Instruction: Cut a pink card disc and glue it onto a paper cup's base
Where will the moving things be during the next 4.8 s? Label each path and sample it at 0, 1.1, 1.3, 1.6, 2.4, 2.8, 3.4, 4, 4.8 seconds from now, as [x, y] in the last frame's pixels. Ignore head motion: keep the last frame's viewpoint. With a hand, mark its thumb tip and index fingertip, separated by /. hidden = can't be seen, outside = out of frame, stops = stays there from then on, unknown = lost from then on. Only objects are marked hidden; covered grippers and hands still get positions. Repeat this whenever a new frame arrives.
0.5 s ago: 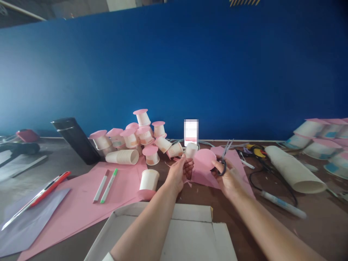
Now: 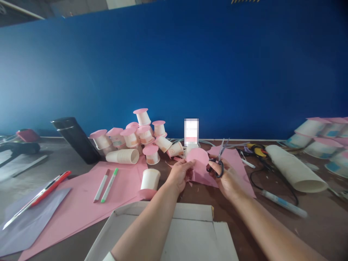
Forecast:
pink card disc: [197, 159] [198, 160] [198, 160] [198, 161] [198, 160] [196, 161] [186, 156] stops
black-handled scissors: [219, 160] [218, 160] [218, 162] [218, 161] [216, 162] [215, 163] [204, 171] stops
left hand: [197, 160]/[193, 162] [200, 163]/[196, 163] [201, 163]/[198, 163] [202, 164]/[198, 163] [201, 164]/[198, 162] [199, 162]/[196, 161] [191, 156]/[188, 155] stops
right hand: [209, 162]/[210, 156] [208, 162]/[209, 156] [208, 163]/[208, 156] [208, 162]/[208, 157] [206, 164]/[207, 158] [205, 164]/[205, 159] [197, 169]/[195, 176] [197, 171]/[193, 168] [196, 171]/[193, 167]

